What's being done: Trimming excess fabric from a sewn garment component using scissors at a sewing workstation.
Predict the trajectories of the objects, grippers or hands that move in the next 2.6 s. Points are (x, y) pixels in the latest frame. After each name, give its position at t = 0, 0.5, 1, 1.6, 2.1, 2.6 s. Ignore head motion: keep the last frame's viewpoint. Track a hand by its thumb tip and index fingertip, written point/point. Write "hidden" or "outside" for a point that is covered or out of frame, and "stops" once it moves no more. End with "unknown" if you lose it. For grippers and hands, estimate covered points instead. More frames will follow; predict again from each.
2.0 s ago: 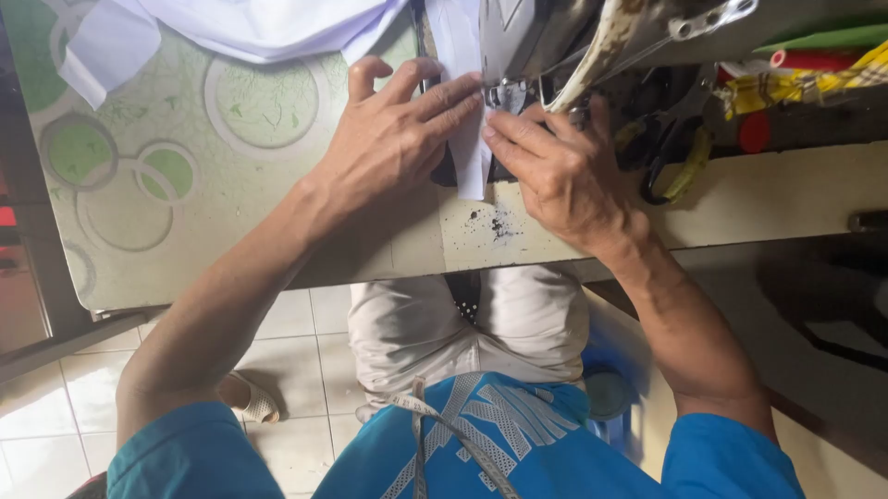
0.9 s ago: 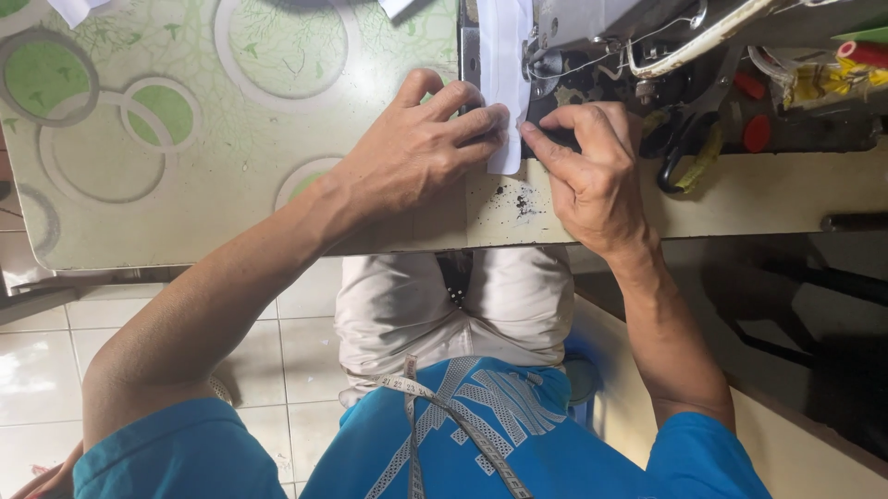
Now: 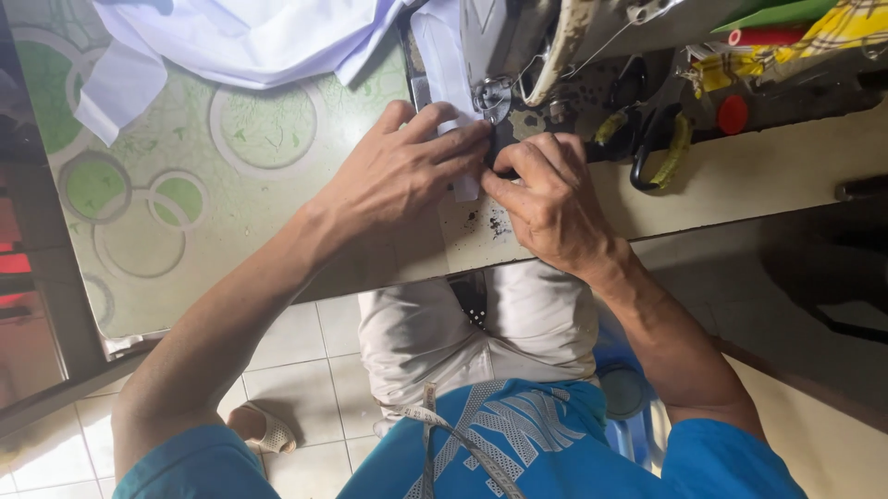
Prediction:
white sewn fabric strip: (445, 76) (450, 75) (446, 68) (443, 57) stops
left hand: (449, 163)/(479, 153) (433, 153)/(479, 139) (418, 147)/(474, 129) (430, 130)/(467, 108) (440, 132)/(471, 113) (444, 141)/(463, 123)
right hand: (510, 178)/(479, 179) (507, 181)/(482, 178) (513, 173)/(481, 169) (516, 139)/(481, 134) (511, 134)/(481, 133) (517, 127)/(479, 130)

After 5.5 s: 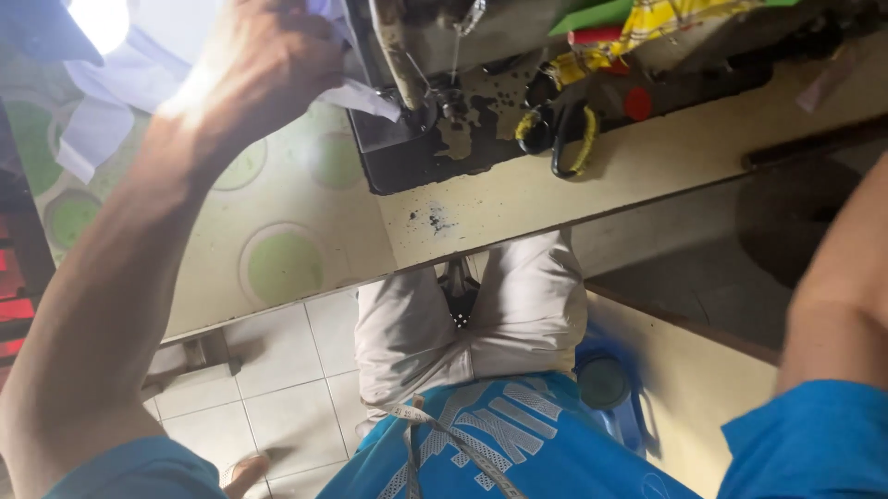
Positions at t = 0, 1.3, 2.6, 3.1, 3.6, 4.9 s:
white sewn fabric strip: (347, 91) (204, 259) (84, 331) (73, 493) (107, 380) (295, 279)
scissors with yellow-wrapped black handles: (563, 105) (602, 181) (407, 201) (396, 232) (380, 277) (440, 188)
left hand: (327, 60)/(326, 80) (207, 250)/(207, 250) (56, 314)/(28, 345) outside outside (353, 315)/(367, 316)

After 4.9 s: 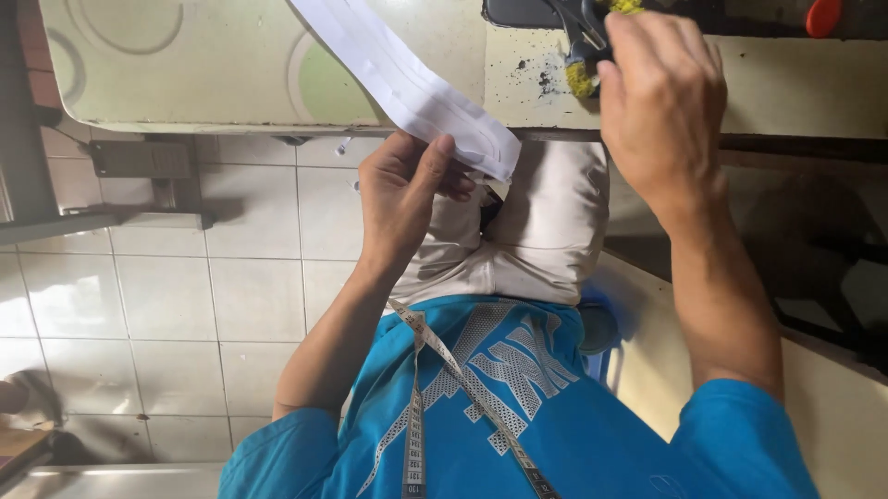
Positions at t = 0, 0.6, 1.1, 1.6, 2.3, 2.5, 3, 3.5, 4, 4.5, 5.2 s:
white sewn fabric strip: (388, 69) (376, 41) (400, 60) (390, 91) (385, 107) (388, 111) (396, 113) (401, 115) (409, 116) (412, 120) (416, 121)
scissors with yellow-wrapped black handles: (580, 25) (616, 118) (560, 258) (558, 232) (539, 228) (536, 229) stops
left hand: (448, 140)/(453, 153) (474, 147)/(468, 142) (486, 156)/(477, 143) (456, 180)/(439, 147) (454, 200)/(437, 174) (458, 203)/(445, 179) (465, 204)/(450, 178) (474, 213)/(461, 184) (441, 188)/(456, 191) (451, 193)/(468, 201) (460, 197)/(474, 204)
right hand: (602, 64)/(612, 15) (626, 181)/(630, 116) (576, 304)/(546, 258) (579, 291)/(571, 229) (581, 268)/(562, 214) (578, 268)/(559, 215) (575, 271)/(553, 223) (567, 273)/(547, 224) stops

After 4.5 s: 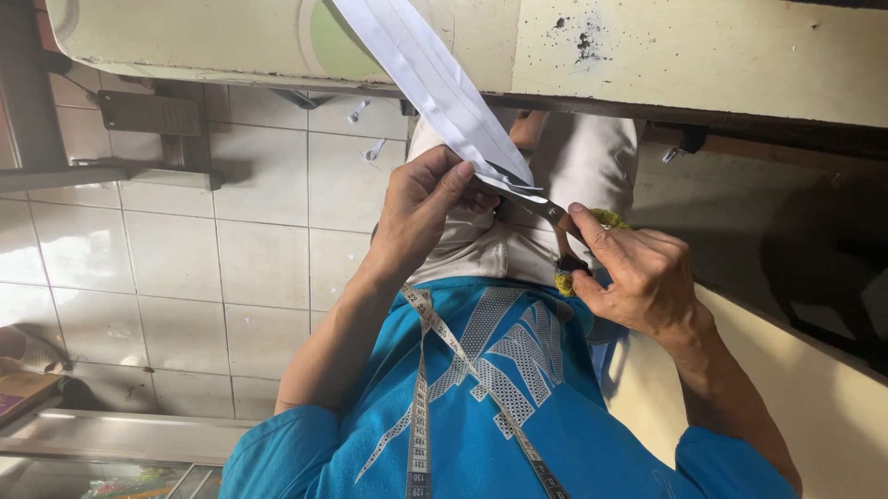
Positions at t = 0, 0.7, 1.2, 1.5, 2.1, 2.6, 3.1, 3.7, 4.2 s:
scissors with yellow-wrapped black handles: (554, 213) (551, 213) (546, 211) (546, 212) (544, 215) (539, 211) (535, 211) stops
left hand: (470, 165)/(487, 176) (479, 170)/(493, 180) (476, 177)/(494, 183) (452, 149)/(463, 154) (464, 163)/(479, 173) (470, 169)/(487, 180) (454, 155)/(467, 163) (466, 170)/(481, 175) (446, 143)/(462, 147)
right hand: (581, 266)/(574, 214) (580, 267)/(569, 213) (572, 262)/(562, 211) (572, 263)/(564, 214) (571, 268)/(560, 219) (565, 265)/(555, 216) (557, 267)/(554, 214) stops

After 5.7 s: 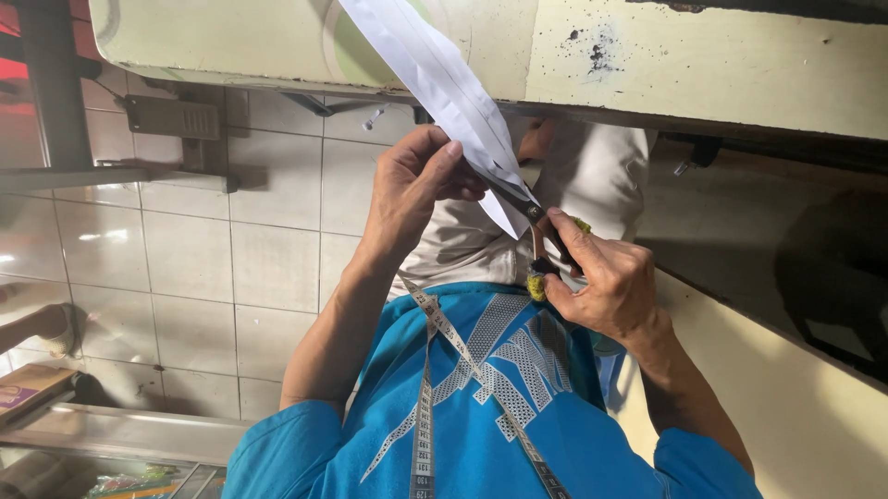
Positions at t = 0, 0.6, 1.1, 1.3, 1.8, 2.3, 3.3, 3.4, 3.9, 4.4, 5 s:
white sewn fabric strip: (451, 97) (453, 108) (453, 110) (455, 110) (457, 114) (461, 115) (466, 121) (465, 124) (450, 119) (456, 126) (457, 129)
scissors with yellow-wrapped black handles: (533, 212) (528, 211) (528, 212) (526, 209) (526, 210) (526, 206) (519, 203) (518, 204) (515, 204) stops
left hand: (457, 145)/(471, 154) (468, 166)/(484, 177) (440, 137)/(455, 142) (448, 141)/(465, 154) (452, 149)/(469, 162) (448, 143)/(468, 148) (459, 161)/(474, 165) (460, 164)/(475, 168) (428, 131)/(439, 135) (437, 141)/(454, 152) (445, 150)/(462, 160)
right hand: (551, 270)/(552, 217) (546, 272)/(547, 217) (550, 269)/(547, 221) (548, 269)/(549, 217) (546, 269)/(544, 218) (549, 268)/(545, 218) (539, 267)/(535, 210) (537, 266)/(534, 209) stops

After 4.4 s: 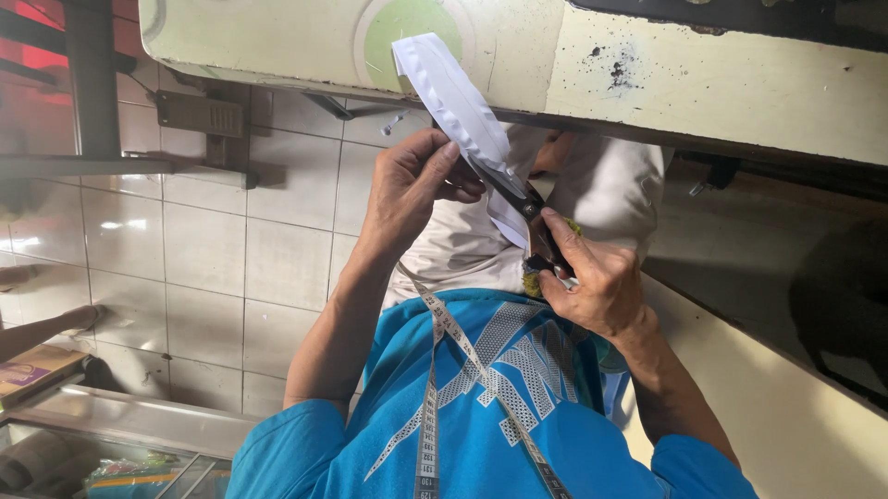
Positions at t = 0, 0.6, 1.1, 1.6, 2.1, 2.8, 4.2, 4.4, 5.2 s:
white sewn fabric strip: (477, 133) (479, 136) (485, 141) (486, 143) (475, 141) (473, 146) (469, 142) (469, 142) (476, 153)
scissors with yellow-wrapped black handles: (529, 211) (527, 207) (525, 204) (523, 203) (521, 208) (519, 205) (506, 196) stops
left hand: (458, 147)/(474, 158) (466, 155)/(481, 166) (465, 159)/(482, 165) (471, 166)/(489, 175) (439, 123)/(450, 125) (438, 131)/(454, 143) (441, 138)/(457, 141) (440, 136)/(457, 143) (452, 153)/(470, 154)
right hand: (549, 270)/(545, 221) (548, 269)/(544, 219) (541, 264)/(542, 206) (542, 268)/(540, 209) (545, 267)/(539, 216) (540, 264)/(536, 213) (522, 257)/(522, 202) (522, 260)/(520, 205) (513, 259)/(513, 197)

